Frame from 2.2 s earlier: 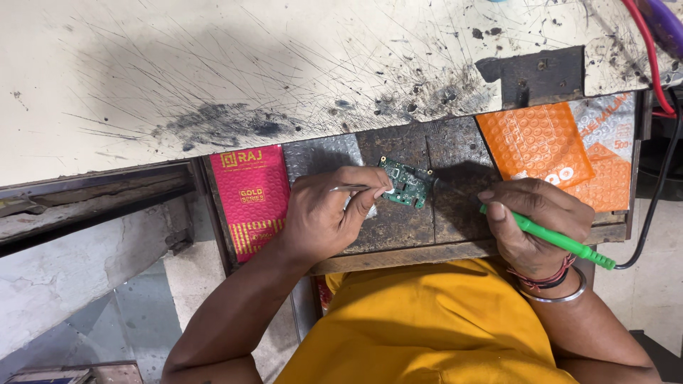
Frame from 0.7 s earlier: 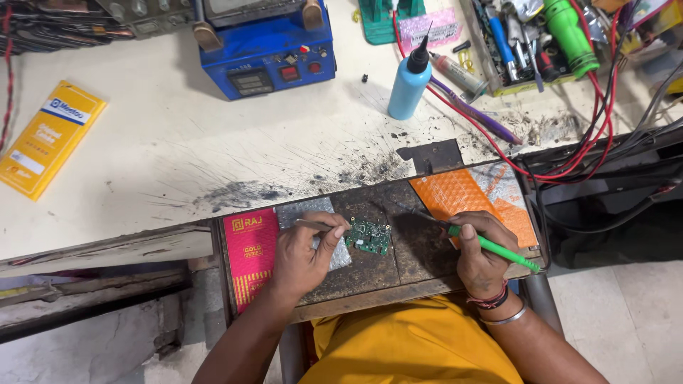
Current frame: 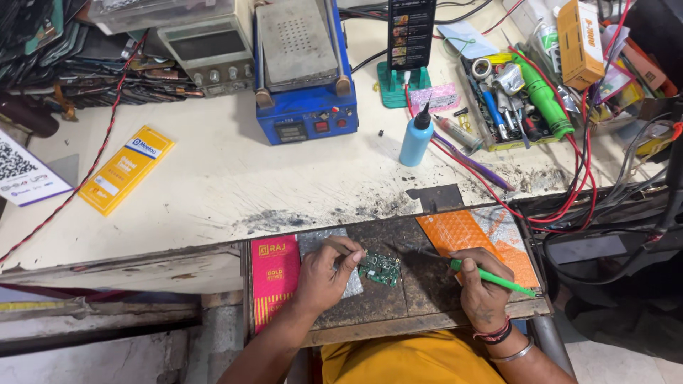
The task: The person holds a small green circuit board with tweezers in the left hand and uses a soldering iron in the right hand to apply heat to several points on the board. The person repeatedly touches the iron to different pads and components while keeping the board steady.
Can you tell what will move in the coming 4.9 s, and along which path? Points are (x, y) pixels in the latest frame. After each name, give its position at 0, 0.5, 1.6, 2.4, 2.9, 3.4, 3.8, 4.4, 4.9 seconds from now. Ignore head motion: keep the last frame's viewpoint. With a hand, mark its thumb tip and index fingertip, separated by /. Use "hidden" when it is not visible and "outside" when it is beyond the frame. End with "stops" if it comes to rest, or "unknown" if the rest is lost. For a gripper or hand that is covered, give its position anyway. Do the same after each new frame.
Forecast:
metal tweezers: (344, 250) (347, 254) (345, 260) (349, 264) (351, 266) (359, 275) stops
green-handled soldering iron: (478, 273) (472, 273) (471, 273) (473, 283) (471, 287) (477, 296) (470, 293) stops
left hand: (359, 254)/(352, 248) (362, 259)/(357, 255) (364, 262)/(357, 258) (366, 269)/(361, 265) (367, 270)/(363, 268) (373, 278)/(368, 271) stops
right hand: (465, 256)/(455, 256) (455, 257)/(449, 257) (451, 261)/(452, 256) (456, 266)/(452, 270) (455, 270)/(455, 275) (457, 278)/(461, 282) (447, 276)/(452, 277) stops

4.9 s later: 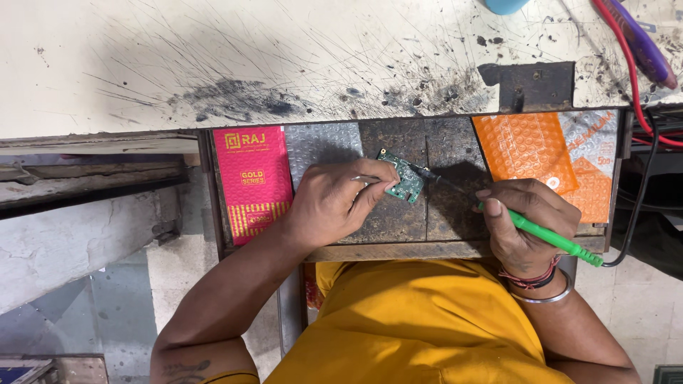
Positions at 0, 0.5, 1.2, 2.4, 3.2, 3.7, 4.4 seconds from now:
green-handled soldering iron: (513, 218) (511, 217) (509, 217) (503, 215) stops
right hand: (490, 194)/(492, 193) (486, 194)/(489, 194) (487, 193)/(487, 192) (482, 192)/(483, 191) (481, 189)/(482, 191) stops

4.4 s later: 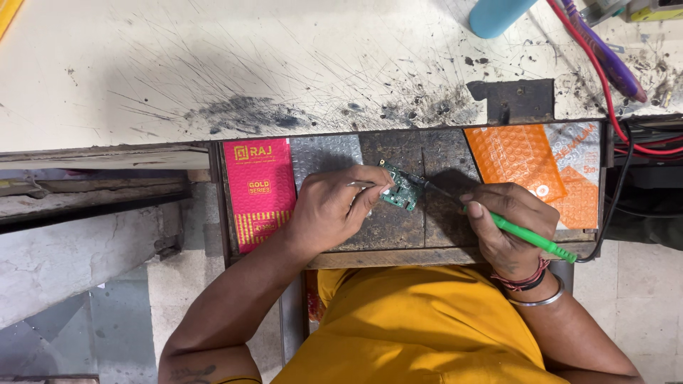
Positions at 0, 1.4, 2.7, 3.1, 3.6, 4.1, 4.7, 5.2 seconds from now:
metal tweezers: (365, 185) (335, 179) (352, 161) (346, 159) (353, 165) (356, 164) (359, 165) (361, 165)
green-handled soldering iron: (494, 219) (535, 209) (508, 209) (506, 216) (513, 227) (504, 225) (500, 223) (499, 221)
left hand: (382, 186)/(378, 182) (350, 181)/(349, 166) (372, 169)/(364, 161) (368, 167)/(359, 157) (380, 173)/(366, 161) (381, 172)/(368, 164) stops
right hand: (470, 197)/(472, 198) (523, 183)/(513, 178) (480, 198)/(492, 185) (486, 202)/(492, 197) (495, 207)/(495, 209) (484, 207)/(488, 205) (478, 206)/(484, 205) (478, 203)/(484, 203)

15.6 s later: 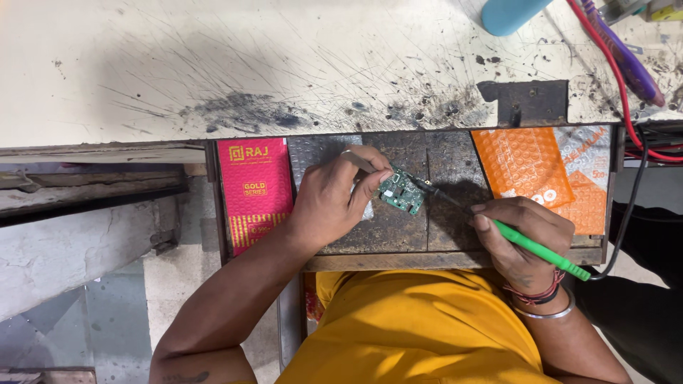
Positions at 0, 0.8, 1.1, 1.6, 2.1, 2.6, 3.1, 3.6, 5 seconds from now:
metal tweezers: (365, 164) (364, 165) (365, 168) (374, 185) (376, 188) (364, 190) (348, 160) (362, 177) (389, 192)
green-handled soldering iron: (499, 228) (497, 226) (531, 236) (525, 256) (514, 257) (523, 256) (510, 237) (520, 254) (535, 234)
left hand: (385, 174)/(375, 166) (387, 175)/(374, 167) (387, 177)/(375, 168) (396, 196)/(386, 186) (398, 201)/(379, 193) (390, 197)/(380, 188) (375, 168)/(360, 158) (390, 182)/(377, 171) (374, 204)/(389, 173)
right hand: (476, 210)/(484, 209) (476, 212)/(482, 213) (513, 214)/(513, 216) (509, 234)/(508, 232) (493, 237)/(494, 233) (505, 236)/(502, 233) (489, 218)/(492, 217) (500, 231)/(499, 227) (535, 224)/(517, 214)

